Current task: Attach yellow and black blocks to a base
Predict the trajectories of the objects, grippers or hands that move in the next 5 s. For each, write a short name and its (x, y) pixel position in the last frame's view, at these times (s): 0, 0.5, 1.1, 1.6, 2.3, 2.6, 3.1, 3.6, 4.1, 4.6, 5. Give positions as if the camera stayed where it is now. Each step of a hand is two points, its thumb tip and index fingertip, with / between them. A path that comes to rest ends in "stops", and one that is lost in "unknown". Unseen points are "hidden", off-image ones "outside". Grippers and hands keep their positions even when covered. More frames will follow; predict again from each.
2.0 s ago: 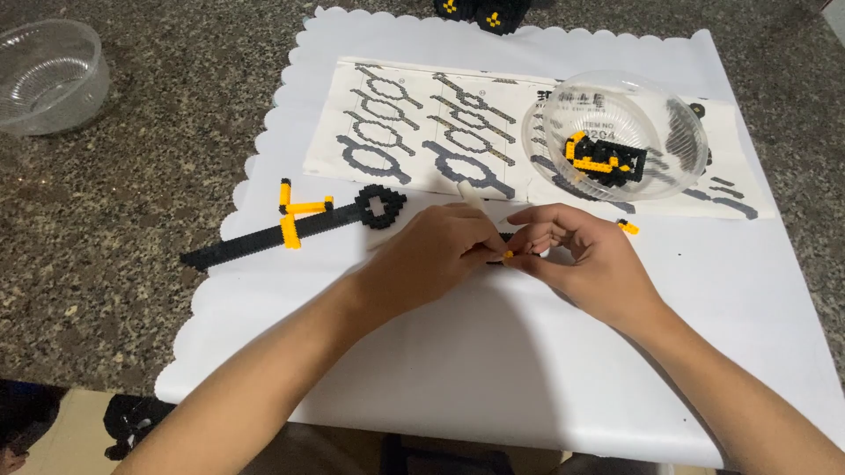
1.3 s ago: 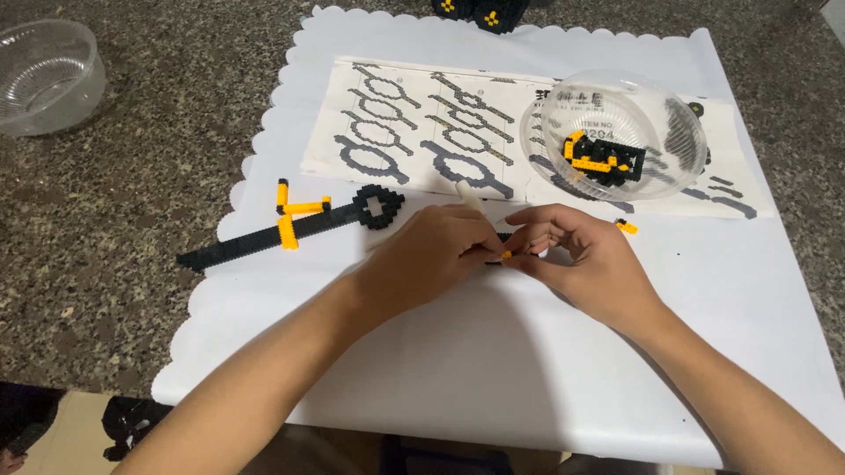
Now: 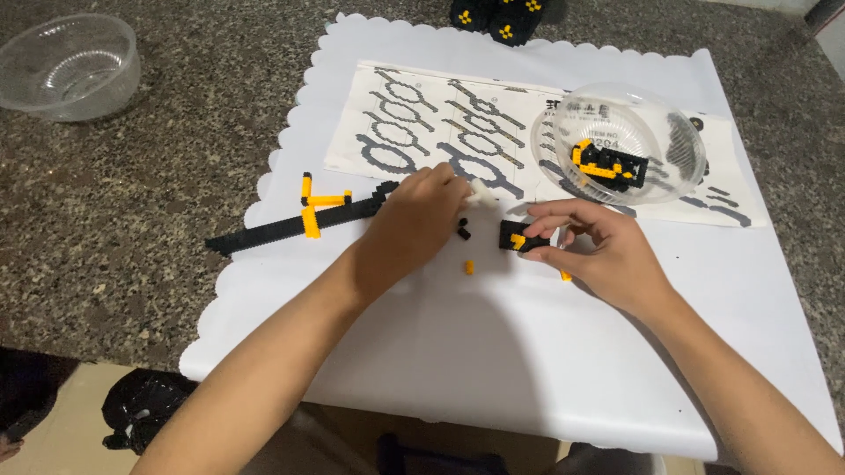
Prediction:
small white plastic hammer: (473, 194) (529, 228) (520, 225) (524, 227) (522, 219) (533, 217) (482, 211) (422, 203) stops
black rectangular block base: (523, 236) (521, 241) (523, 239) (527, 241) (531, 237) (539, 241) (547, 239) (535, 238) stops
tiny black block: (463, 234) (463, 234) (463, 234) (463, 234) (463, 234) (463, 234) (463, 234) (468, 225) (496, 258) (530, 297) (552, 224)
left hand: (465, 198)/(448, 206) (513, 227)/(523, 222) (508, 225)/(520, 218) (508, 228)/(530, 220) (501, 223)/(523, 209) (509, 222)/(531, 207) (473, 202)/(482, 206) (485, 231)/(492, 222) (547, 236)/(556, 224) (543, 311)/(541, 290) (475, 222)/(486, 212)
right hand: (529, 259)/(528, 212) (521, 262)/(523, 206) (522, 265)/(523, 214) (530, 269)/(525, 217) (529, 265)/(525, 225) (534, 266)/(531, 228) (547, 258)/(540, 212) (591, 210)/(587, 188) (550, 238)/(546, 199) (544, 306)/(521, 241) (571, 223)/(555, 220)

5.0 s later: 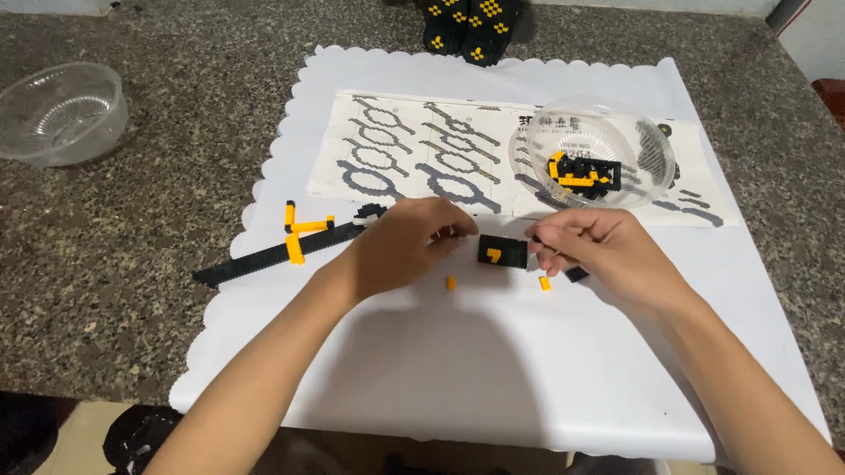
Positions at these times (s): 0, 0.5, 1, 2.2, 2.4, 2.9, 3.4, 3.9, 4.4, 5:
small yellow block: (450, 282) hidden hidden hidden hidden hidden hidden hidden (447, 290) (486, 279)
tiny black block: (533, 237) (514, 245) hidden hidden hidden hidden hidden (516, 245) (533, 249) (525, 250)
left hand: (457, 241)/(467, 230) (498, 267)/(493, 253) (491, 268)/(489, 255) (490, 267)/(488, 259) (494, 266)/(492, 259) (491, 264)/(491, 258) (493, 264)/(490, 259) (486, 274)/(494, 253) (433, 290)/(454, 294) (501, 262)/(507, 249)
right hand: (548, 236)/(534, 234) (525, 252)/(518, 243) (509, 269)/(508, 252) (513, 268)/(507, 258) (523, 262)/(509, 261) (514, 264)/(502, 265) (518, 261)/(503, 262) (521, 252)/(514, 243) (542, 254)/(532, 252) (518, 271)/(513, 235)

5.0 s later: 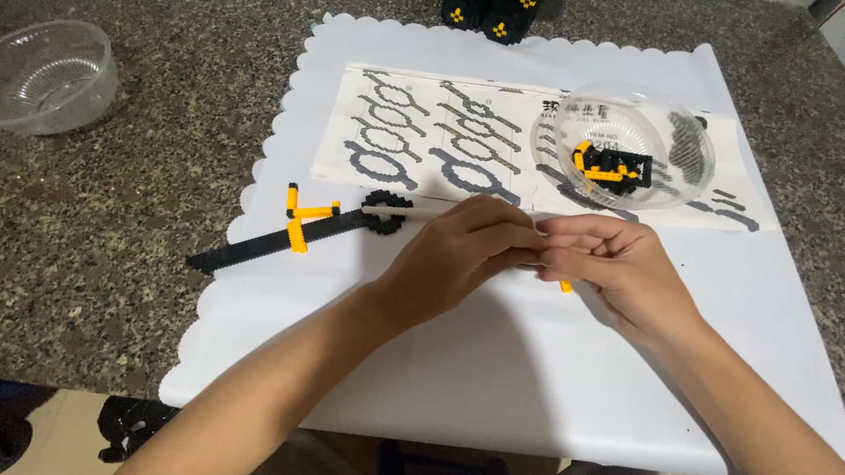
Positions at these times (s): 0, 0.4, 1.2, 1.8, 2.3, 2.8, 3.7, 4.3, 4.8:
small yellow block: (514, 273) (553, 266) (466, 244) (466, 244) (466, 244) (466, 244) hidden hidden hidden
small yellow block: (565, 285) (555, 288) (535, 293) (548, 271) (557, 270) (559, 249) (532, 260) stops
left hand: (534, 257)/(542, 243) (552, 272)/(550, 258) (468, 208)/(473, 217) (549, 284)/(553, 269) (546, 270)/(557, 260) (491, 247)/(503, 242) (515, 271)/(515, 259) stops
right hand: (545, 265)/(542, 227) (564, 268)/(551, 240) (542, 299)/(540, 285) (549, 284)/(560, 262) (563, 269)/(569, 259) (569, 242)/(551, 249) (539, 268)/(531, 253) (540, 272)/(531, 250) (538, 270)/(532, 243)

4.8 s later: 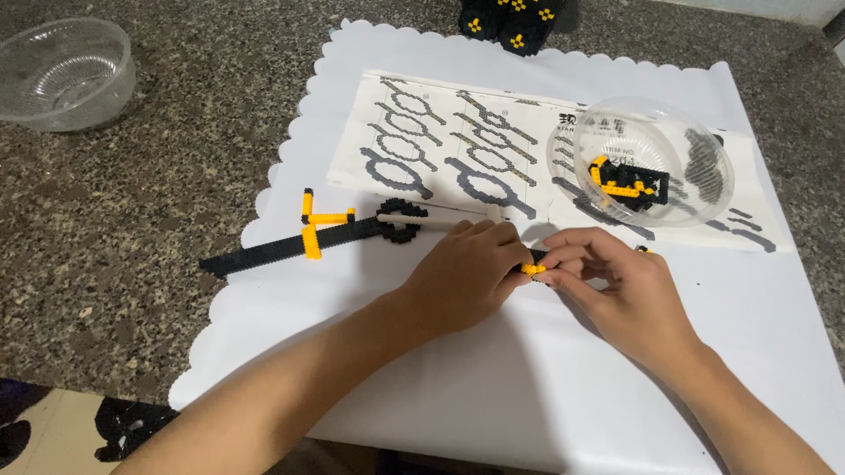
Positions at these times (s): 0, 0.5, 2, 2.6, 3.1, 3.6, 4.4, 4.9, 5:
small white plastic hammer: (436, 222) (436, 222) (563, 246) (543, 251) (522, 248) (536, 252) (535, 266) (502, 213) (477, 215)
left hand: (523, 278)/(523, 263) (525, 284)/(521, 268) (524, 254)/(551, 239) (503, 253)/(527, 241) (509, 247)/(520, 257) (515, 257)/(543, 233) (522, 258)/(536, 248) (491, 206)/(487, 201) (466, 205)/(461, 200)
right hand: (549, 277)/(544, 249) (548, 280)/(536, 240) (542, 282)/(543, 236) (551, 289)/(539, 237) (543, 275)/(532, 237) (540, 279)/(533, 247) (548, 282)/(538, 239) (551, 283)/(536, 244) (552, 285)/(536, 246)

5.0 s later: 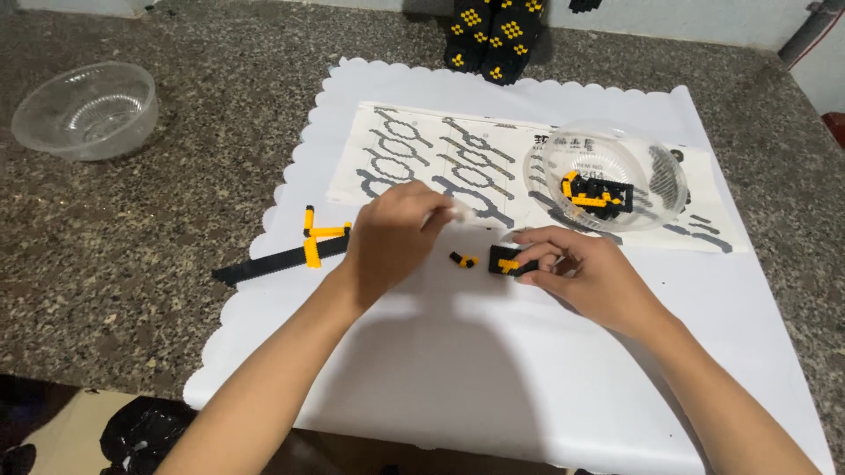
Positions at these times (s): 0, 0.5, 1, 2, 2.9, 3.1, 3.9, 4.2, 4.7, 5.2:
small white plastic hammer: (454, 212) (448, 226) (388, 230) stops
black rectangular block base: (514, 261) (513, 259) (514, 257) (521, 280) (499, 280) stops
left hand: (449, 208)/(444, 204) (438, 215)/(441, 220) (481, 261)/(481, 256) (475, 247)/(488, 241) (495, 259)/(503, 254) (494, 260)/(500, 255) (494, 259)/(495, 263) (494, 263)/(497, 263) stops
right hand: (528, 278)/(513, 244) (547, 250)/(530, 227) (531, 280)/(520, 245) (515, 277)/(512, 242) (516, 277)/(507, 266) stops

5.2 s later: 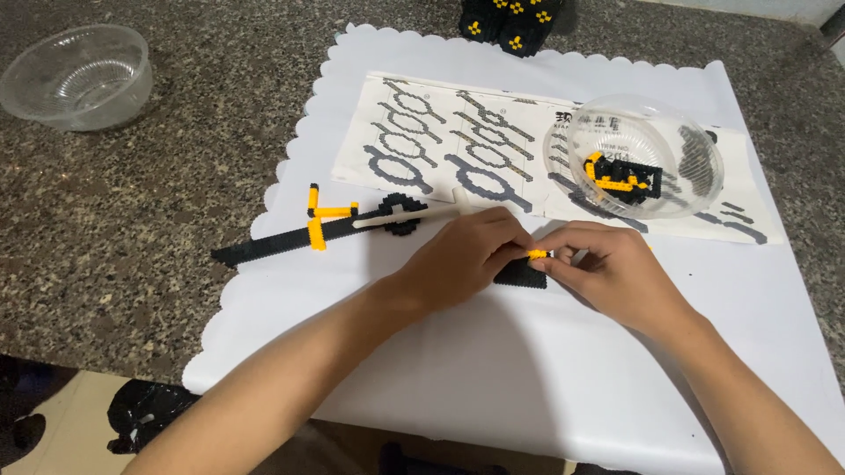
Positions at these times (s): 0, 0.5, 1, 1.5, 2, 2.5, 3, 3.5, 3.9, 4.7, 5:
left hand: (521, 249)/(525, 248) (522, 251)/(526, 255) (487, 225)/(496, 225) (480, 247)/(485, 243) (488, 241)/(490, 237) (516, 247)/(521, 244) (519, 249)/(519, 252) (516, 252)/(516, 257) (495, 255)/(514, 265) (468, 223)/(464, 213) (459, 212)/(453, 200)

